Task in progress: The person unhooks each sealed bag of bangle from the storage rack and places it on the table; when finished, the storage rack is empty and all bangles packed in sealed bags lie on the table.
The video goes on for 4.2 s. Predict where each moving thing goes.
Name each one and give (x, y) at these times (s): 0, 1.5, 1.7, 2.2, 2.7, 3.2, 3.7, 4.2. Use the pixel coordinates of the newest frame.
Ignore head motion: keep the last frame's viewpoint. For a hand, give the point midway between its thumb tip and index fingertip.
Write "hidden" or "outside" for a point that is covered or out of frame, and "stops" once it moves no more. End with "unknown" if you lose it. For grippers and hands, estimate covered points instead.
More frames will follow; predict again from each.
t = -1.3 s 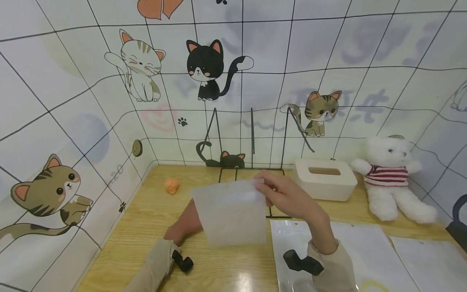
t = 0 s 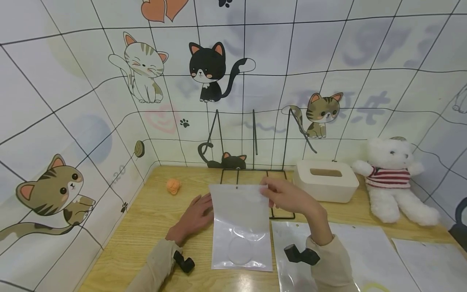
clear sealed bag with bangle: (241, 226) (245, 254) (242, 256) (241, 259) stops
right hand: (264, 193) (271, 217) (269, 219) (264, 217) (253, 221) (250, 206) (261, 189) (265, 186)

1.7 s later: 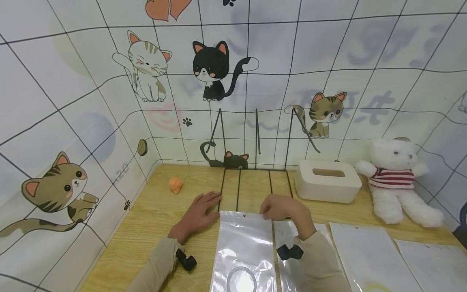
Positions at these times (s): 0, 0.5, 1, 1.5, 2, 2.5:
right hand: (271, 218) (266, 216) (256, 220) (253, 205) (263, 189) (267, 185)

